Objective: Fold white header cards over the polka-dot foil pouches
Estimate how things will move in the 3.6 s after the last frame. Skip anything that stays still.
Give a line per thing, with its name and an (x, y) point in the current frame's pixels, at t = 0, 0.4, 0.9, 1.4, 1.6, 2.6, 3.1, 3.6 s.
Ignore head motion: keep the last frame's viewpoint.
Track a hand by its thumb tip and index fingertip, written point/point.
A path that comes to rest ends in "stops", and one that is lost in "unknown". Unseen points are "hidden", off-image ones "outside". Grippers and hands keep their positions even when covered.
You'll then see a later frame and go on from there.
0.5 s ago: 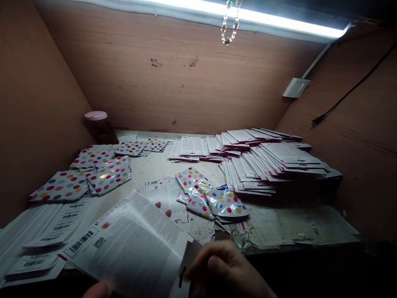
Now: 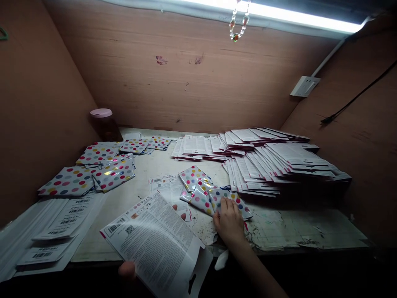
white printed card sleeve: (149, 239) (157, 235) (166, 230) (153, 235) (145, 231) (162, 237) (166, 231) hidden
polka-dot foil pouch: (231, 201) (229, 200) (241, 228) (229, 242) (198, 257) (199, 268) (186, 293) (200, 276)
right hand: (217, 211)/(221, 198) (229, 205)/(221, 195) (256, 237)/(246, 227) (213, 255)/(196, 234) (202, 280)/(185, 249) (205, 288)/(188, 266) outside (218, 297)/(200, 276)

